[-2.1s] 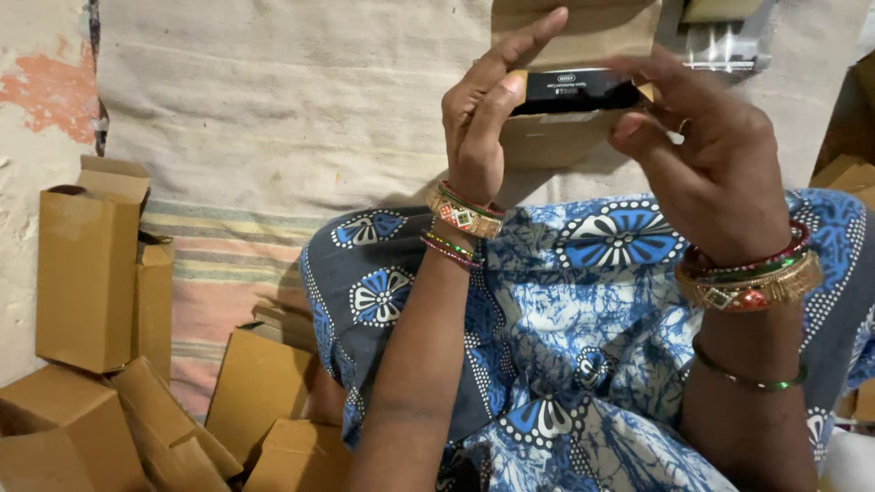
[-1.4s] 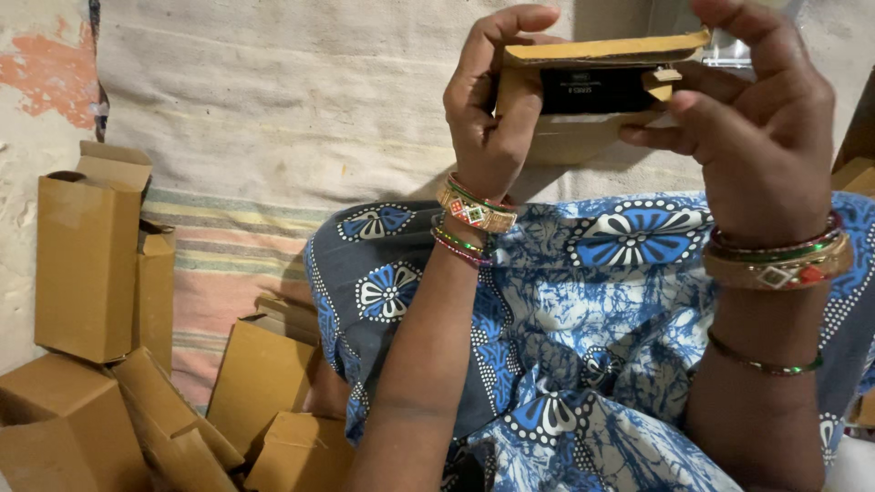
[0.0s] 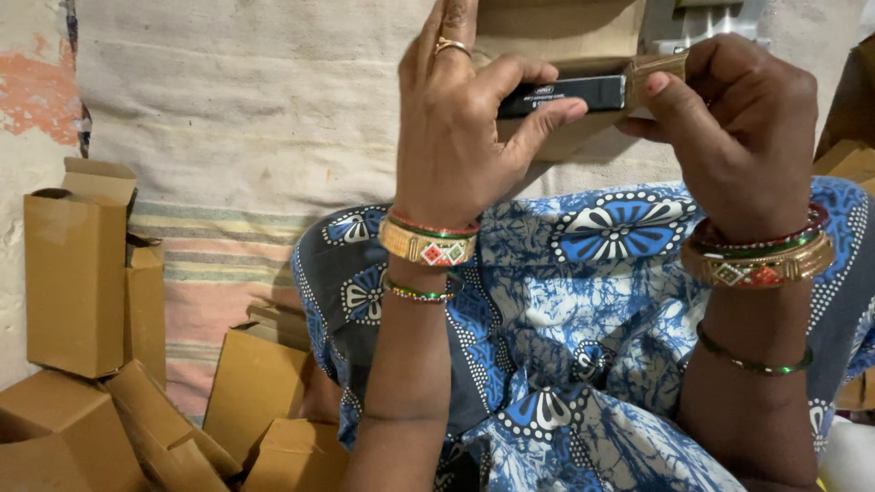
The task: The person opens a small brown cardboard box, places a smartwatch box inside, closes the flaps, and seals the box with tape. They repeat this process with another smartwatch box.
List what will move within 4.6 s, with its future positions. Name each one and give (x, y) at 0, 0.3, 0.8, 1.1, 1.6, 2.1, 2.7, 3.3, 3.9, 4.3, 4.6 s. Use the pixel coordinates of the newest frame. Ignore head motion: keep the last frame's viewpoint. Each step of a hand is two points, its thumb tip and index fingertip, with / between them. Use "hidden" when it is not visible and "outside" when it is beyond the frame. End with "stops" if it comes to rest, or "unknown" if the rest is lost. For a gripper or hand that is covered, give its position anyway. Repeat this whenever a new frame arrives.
small brown cardboard box: (567, 126) (574, 135) (577, 133) (566, 128) (593, 92) (557, 109) (565, 117) (575, 134) (572, 135) (585, 123) (573, 137)
black smartwatch box: (561, 96) (559, 110) (576, 99) (591, 101) outside (368, 182) (414, 209) (807, 197) (676, 157) (602, 104) (580, 111)
left hand: (580, 109)/(539, 66) (548, 122)/(509, 96) (537, 116)/(506, 80) (564, 114)/(538, 67) (33, 194)/outside (336, 170)/(301, 149) (385, 210)/(354, 184) unknown
right hand: (654, 73)/(656, 84) (633, 93)/(643, 103) (644, 93)/(664, 105) (645, 91)/(672, 101) (705, 67)/(721, 42) (576, 109)/(669, 66) (646, 82)/(674, 68) (653, 65)/(669, 57) (663, 59)/(682, 34) (656, 60)/(693, 37) (654, 65)/(721, 35)

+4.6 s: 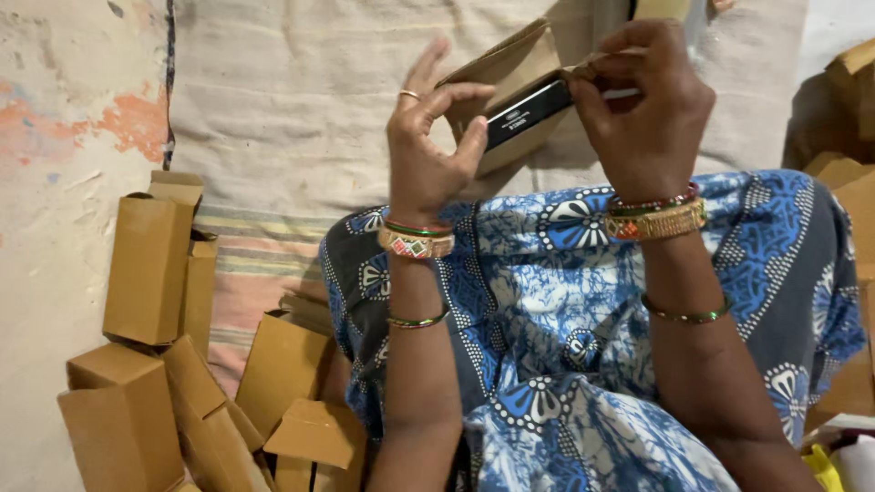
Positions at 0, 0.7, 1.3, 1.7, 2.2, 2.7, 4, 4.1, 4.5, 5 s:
small brown cardboard box: (522, 134) (506, 129) (510, 132) (517, 111) (507, 89) (510, 94) (511, 106) (513, 106) (504, 113) (511, 109)
black smartwatch box: (525, 113) (504, 117) (499, 118) (516, 109) (503, 102) (521, 100) (510, 115) stops
left hand: (485, 120)/(488, 93) (477, 115)/(483, 77) (455, 91)/(439, 61) (474, 88)/(478, 73) (484, 91)/(477, 70) (496, 91)/(472, 69) (470, 104)/(472, 85) (473, 101)/(474, 85) (483, 103)/(471, 88) (498, 86)/(472, 72)
right hand: (577, 76)/(613, 47) (561, 85)/(578, 68) (538, 99)/(555, 69) (562, 83)/(575, 76) (527, 108)/(538, 58) (541, 95)/(562, 61) (549, 83)/(538, 75) (552, 83)/(541, 77) (688, 46)/(695, 28) (685, 45)/(678, 44)

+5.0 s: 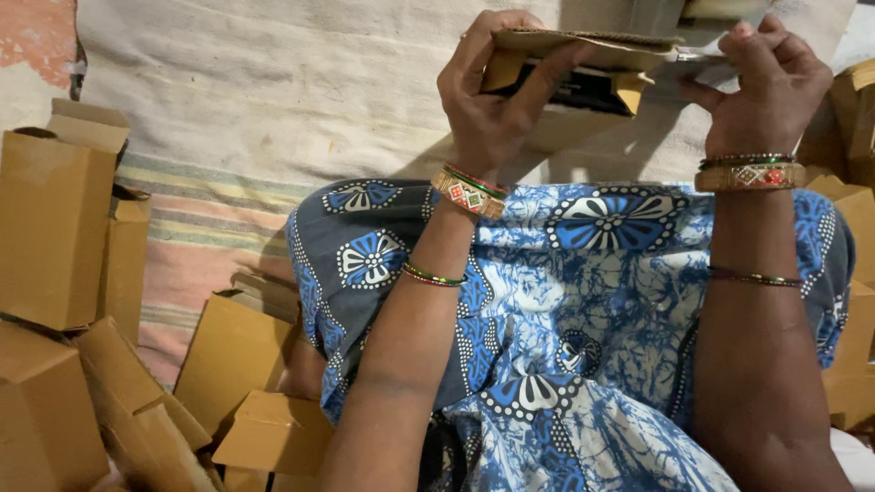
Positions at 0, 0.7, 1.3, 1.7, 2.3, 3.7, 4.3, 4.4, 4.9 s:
small brown cardboard box: (581, 89) (567, 105) (600, 71) (595, 81) (604, 99) (617, 70) (609, 77) (619, 83) (623, 81)
black smartwatch box: (581, 93) (571, 80) (587, 99) (587, 109) (606, 113) (602, 101) (605, 104) (613, 107) (604, 114)
strip of clear tape: hidden (682, 87) (861, 109) (674, 32) (691, 37) (746, 25) (690, 13) (684, 42) (672, 36)
left hand: (573, 56)/(542, 31) (572, 25)/(553, 1) (615, 2)/outside (616, 29)/(620, 9) (638, 64)/(640, 41) (632, 23)/(621, 21) (640, 33)/outside (647, 60)/outside (629, 56)/(630, 29)
right hand: (756, 43)/(744, 40) (682, 95)/(696, 104) (793, 73)/(801, 84) (678, 38)/(700, 34) (718, 75)/(782, 43) (717, 28)/outside (669, 78)/(683, 35) (671, 72)/(683, 39) (695, 38)/(689, 31)

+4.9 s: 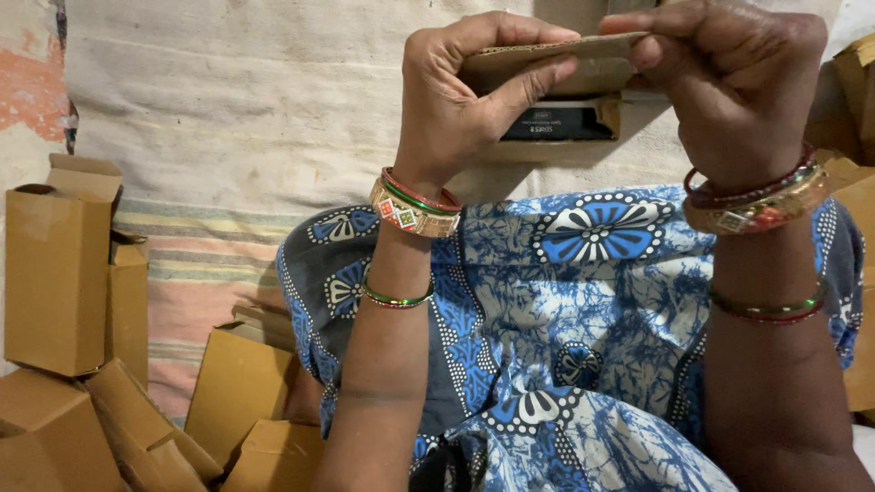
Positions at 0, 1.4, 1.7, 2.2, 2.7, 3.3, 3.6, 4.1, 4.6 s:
small brown cardboard box: (567, 90) (539, 80) (540, 76) (541, 76) (547, 67) (542, 64) (535, 60) (532, 69) (548, 73)
black smartwatch box: (554, 124) (532, 105) (533, 96) (534, 97) (539, 96) (552, 92) (536, 89) (539, 94) (555, 102)
strip of clear tape: hidden hidden (700, 31) (685, 74) (720, 11) outside outside outside (538, 1)
left hand: (566, 68)/(563, 41) (494, 16)/outside (487, 13)/outside (476, 11)/(480, 5) (485, 19)/outside (502, 2)/outside outside (485, 7)/outside (513, 6)/outside
right hand: (635, 41)/(629, 34) (696, 39)/(702, 40) (738, 55)/(734, 58) (685, 81)/(697, 84) (694, 83)/(713, 77) outside (607, 10)/(630, 1) (554, 5)/outside (588, 1)/outside

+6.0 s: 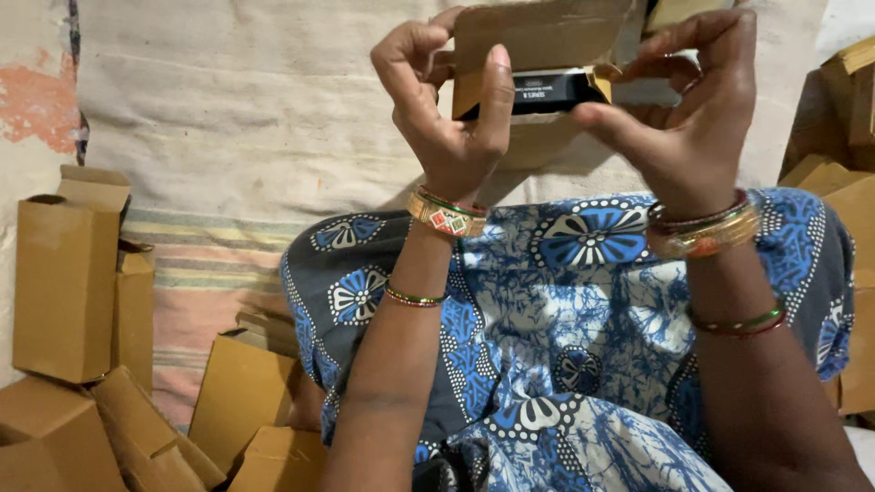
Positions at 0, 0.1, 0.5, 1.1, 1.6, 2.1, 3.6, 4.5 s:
small brown cardboard box: (536, 112) (541, 117) (553, 121) (576, 128) (538, 147) (568, 135) (468, 135) (467, 143)
black smartwatch box: (544, 92) (547, 90) (559, 99) (567, 109) (536, 129) (576, 100) (485, 112) (494, 123)
strip of clear tape: hidden hidden hidden hidden hidden hidden (685, 84) (520, 14)
left hand: (494, 54)/(444, 36) (501, 59)/(464, 53) (500, 67)/(508, 30) (571, 87)/outside (599, 100)/(600, 72) (562, 148)/(636, 10) (513, 44)/(509, 27) (522, 39)/(513, 29)
right hand: (591, 107)/(658, 56) (583, 99)/(646, 72) (641, 74)/(632, 81) (632, 96)/(636, 82) (705, 63)/(711, 74) (694, 44)/(692, 66) (705, 81)/(718, 69) (551, 8)/(560, 3)

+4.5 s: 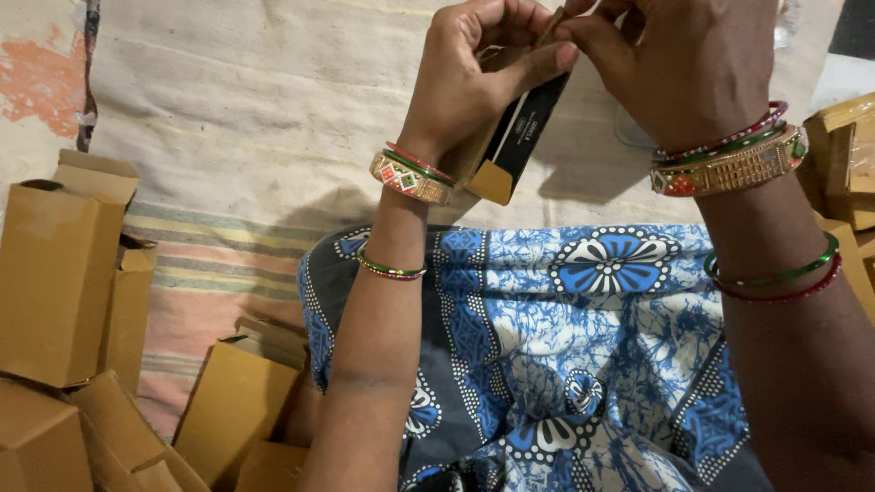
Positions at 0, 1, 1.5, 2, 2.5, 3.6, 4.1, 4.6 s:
small brown cardboard box: (499, 144) (482, 133) (485, 134) (487, 142) (479, 130) (468, 132) (469, 131) (475, 137)
black smartwatch box: (526, 126) (506, 124) (511, 124) (509, 129) (508, 126) (490, 132) (492, 122) (498, 128)
strip of clear tape: (561, 27) (536, 37) (530, 35) hidden hidden hidden hidden hidden
left hand: (562, 49)/(553, 40) (522, 20)/(523, 36) (512, 22)/(516, 44) (513, 37)/(509, 45) (509, 31)/(514, 41) (514, 35)/(505, 42) (507, 36)/(497, 38) (513, 41)/(506, 46)
right hand: (590, 24)/(599, 20) (569, 63)/outside (544, 40)/(551, 30) (526, 34)/(532, 25) (530, 36)/(532, 27) (546, 36)/(555, 10) (540, 58)/(554, 38) (518, 41)/(525, 40)

